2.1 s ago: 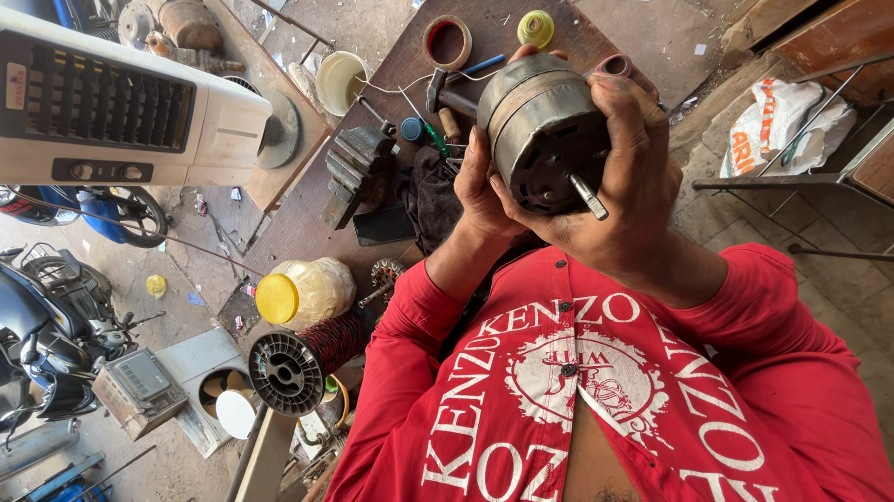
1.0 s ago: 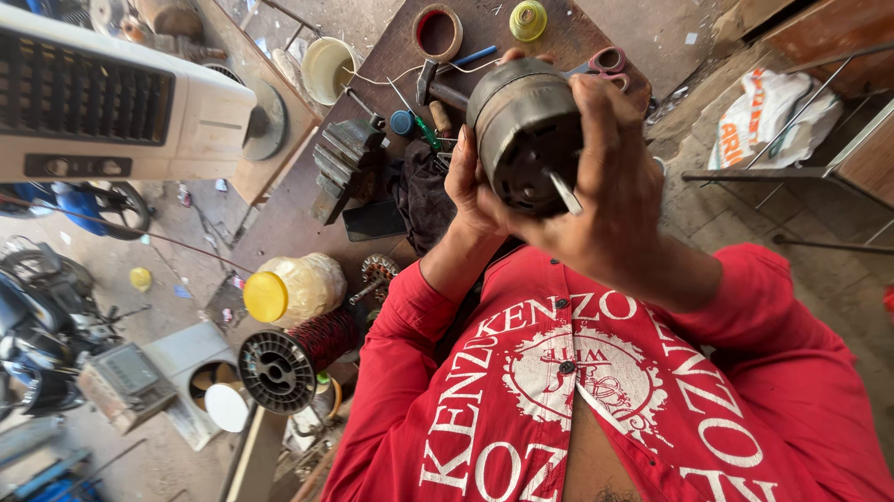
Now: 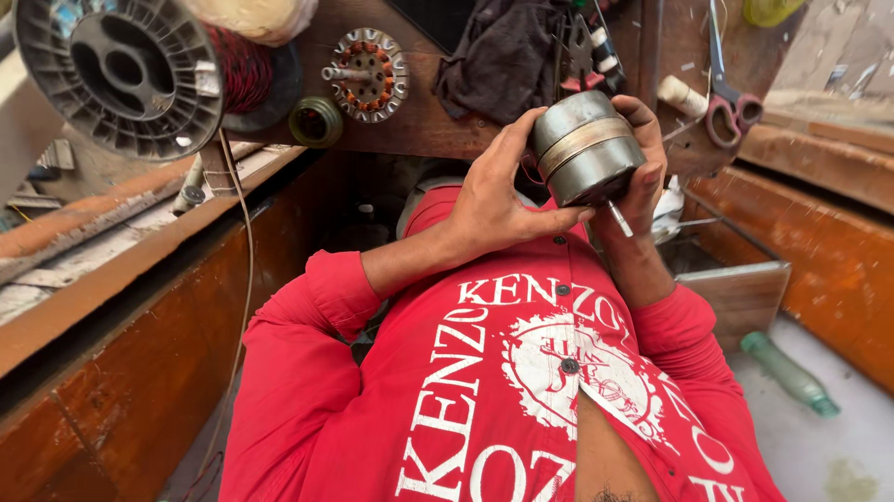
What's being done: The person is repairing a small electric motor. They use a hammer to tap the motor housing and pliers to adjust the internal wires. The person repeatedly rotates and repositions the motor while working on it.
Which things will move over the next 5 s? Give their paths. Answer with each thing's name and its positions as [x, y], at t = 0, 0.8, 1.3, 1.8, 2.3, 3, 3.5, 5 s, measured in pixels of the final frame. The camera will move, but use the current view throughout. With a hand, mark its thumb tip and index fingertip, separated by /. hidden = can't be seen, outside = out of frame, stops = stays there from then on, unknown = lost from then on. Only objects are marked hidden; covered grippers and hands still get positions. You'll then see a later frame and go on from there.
small cylindrical electric motor: [587, 148] [585, 157] [579, 184] [550, 153] [576, 138] [518, 154] [512, 129] [575, 157]
hammer with wooden handle: [651, 42] [651, 42] [651, 42] [651, 42] [651, 42] [671, 26] [612, 201] [639, 101]
left hand: [583, 219]/[544, 106] [570, 239]/[532, 76] [549, 243]/[562, 111] [531, 192]/[531, 110] [554, 171]/[539, 96] [489, 180]/[508, 106] [487, 159]/[491, 83] [547, 204]/[575, 105]
right hand: [656, 176]/[617, 102] [607, 207]/[627, 99] [530, 244]/[634, 120] [558, 233]/[623, 130] [542, 176]/[638, 117] [662, 25]/[684, 9] [621, 235]/[604, 238] [623, 188]/[602, 93]

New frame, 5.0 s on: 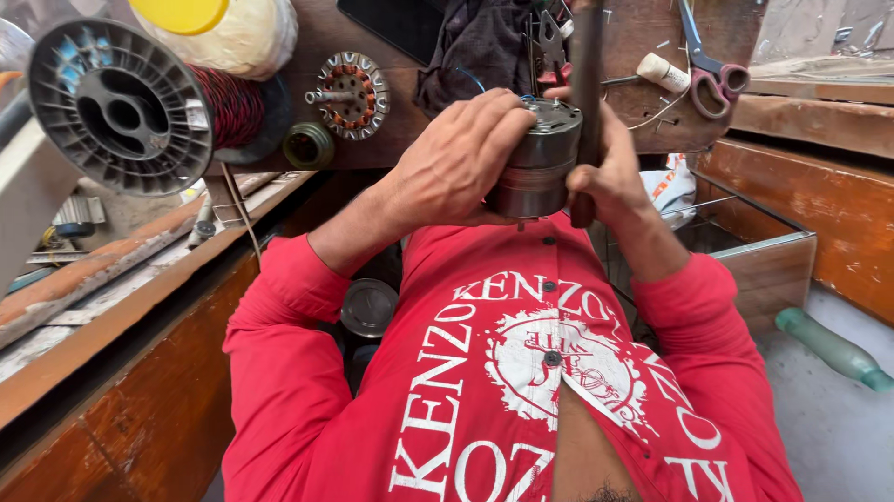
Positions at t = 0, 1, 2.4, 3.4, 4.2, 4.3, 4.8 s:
small cylindrical electric motor: [535, 158] [513, 146] [493, 148] [505, 63] [504, 70] [504, 70] [502, 60]
hammer with wooden handle: [585, 98] [629, 60] [634, 152] [618, 56] stops
left hand: [517, 206]/[525, 109] [532, 208]/[484, 92] [502, 209]/[462, 103] [547, 107]/[459, 40] [539, 118]/[460, 47] [540, 116]/[460, 47] [538, 108]/[455, 31]
right hand: [580, 182]/[557, 95] [617, 142]/[605, 112] [642, 190]/[619, 189] [549, 118]/[560, 99] [543, 117]/[538, 125] [548, 112]/[546, 126] [547, 108]/[542, 113]

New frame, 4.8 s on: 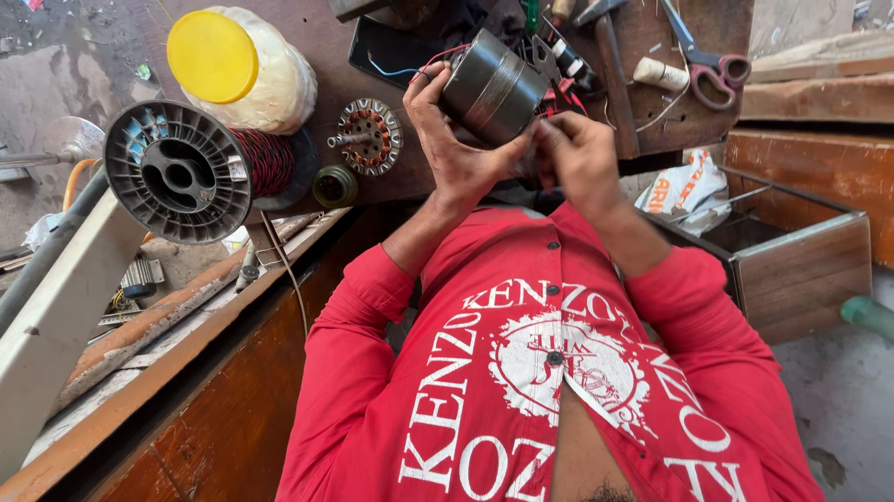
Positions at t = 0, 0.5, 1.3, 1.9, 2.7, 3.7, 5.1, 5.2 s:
small cylindrical electric motor: [493, 89] [496, 88] [499, 84] [514, 89] [542, 110] [645, 219] [633, 233] [634, 230]
left hand: [530, 126]/[445, 70] [531, 119]/[449, 70] [541, 120]/[468, 65] [546, 120]/[493, 65] [562, 143]/[524, 86] [626, 262]/[603, 217] [636, 277]/[604, 205] [633, 266]/[606, 205]
right hand: [542, 126]/[539, 130] [540, 132]/[547, 118] [545, 124]/[535, 135] [552, 123]/[541, 127] [553, 167]/[563, 157] [676, 251]/[655, 264] [655, 265]/[633, 276] [652, 263]/[632, 274]

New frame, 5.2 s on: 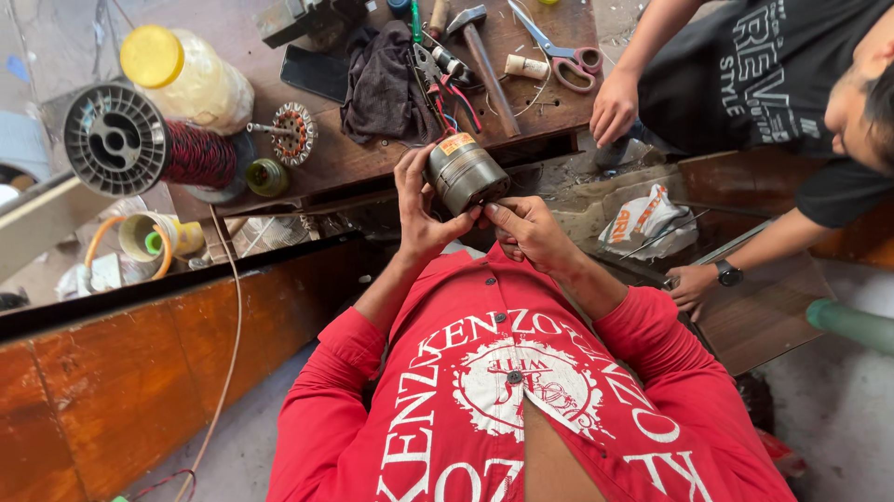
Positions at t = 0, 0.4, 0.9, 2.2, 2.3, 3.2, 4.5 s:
small cylindrical electric motor: [467, 174] [468, 171] [395, 129] [332, 109] [340, 117] [311, 79] [346, 93]
left hand: [476, 214]/[430, 146] [469, 210]/[442, 146] [408, 162]/[374, 104] [330, 123]/[317, 92] [326, 118]/[328, 98] [329, 113]/[295, 59] [363, 133]/[319, 57]
right hand: [493, 208]/[480, 225] [482, 208]/[476, 225] [421, 174]/[427, 161] [394, 96]/[401, 99] [407, 81]/[416, 85] [340, 110]/[340, 98] [373, 130]/[376, 123]

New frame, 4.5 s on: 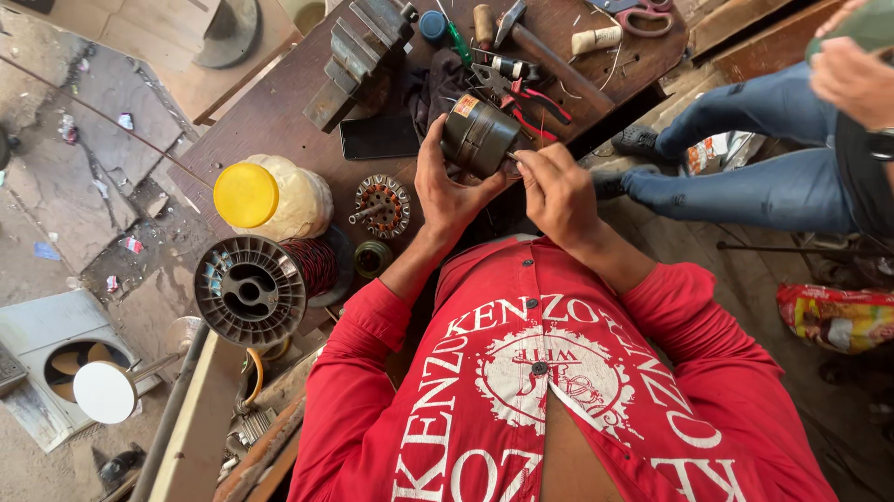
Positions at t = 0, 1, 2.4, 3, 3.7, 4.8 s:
small cylindrical electric motor: [479, 137] [634, 148] [523, 108] [506, 95] [569, 68] [576, 57]
left hand: [503, 169]/[441, 114] [655, 178]/[599, 131] [553, 149]/[486, 96] [501, 115]/[468, 91] [522, 77]/[516, 46] [556, 67]/[529, 39]
right hand: [524, 160]/[522, 152] [685, 170]/[679, 165] [561, 142]/[562, 130] [540, 122]/[537, 114] [596, 116]/[603, 97] [594, 105]/[627, 63]

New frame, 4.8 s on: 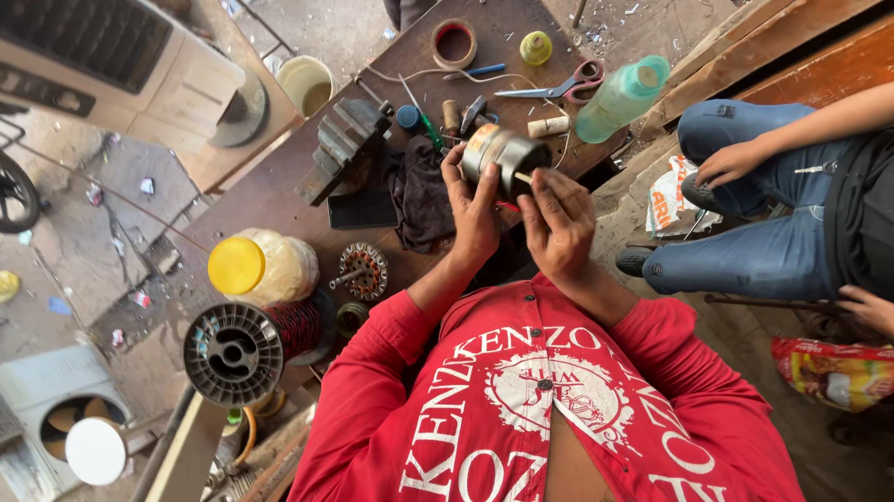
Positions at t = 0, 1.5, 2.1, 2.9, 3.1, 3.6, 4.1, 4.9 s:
small cylindrical electric motor: [504, 162] [489, 228] [440, 292] [443, 215] [443, 217] [457, 214] stops
left hand: [491, 167]/[470, 144] [434, 294]/[375, 249] [446, 322]/[420, 270] [467, 227]/[416, 198] [465, 225]/[415, 194] [479, 224]/[433, 192] [480, 218]/[434, 187] [480, 216]/[433, 187]
right hand: [520, 200]/[539, 170] [492, 272]/[492, 191] [457, 287]/[430, 235] [487, 195]/[480, 191] [487, 191]/[477, 189] [488, 190]/[493, 189] [489, 205]/[491, 200] [485, 200]/[483, 208]

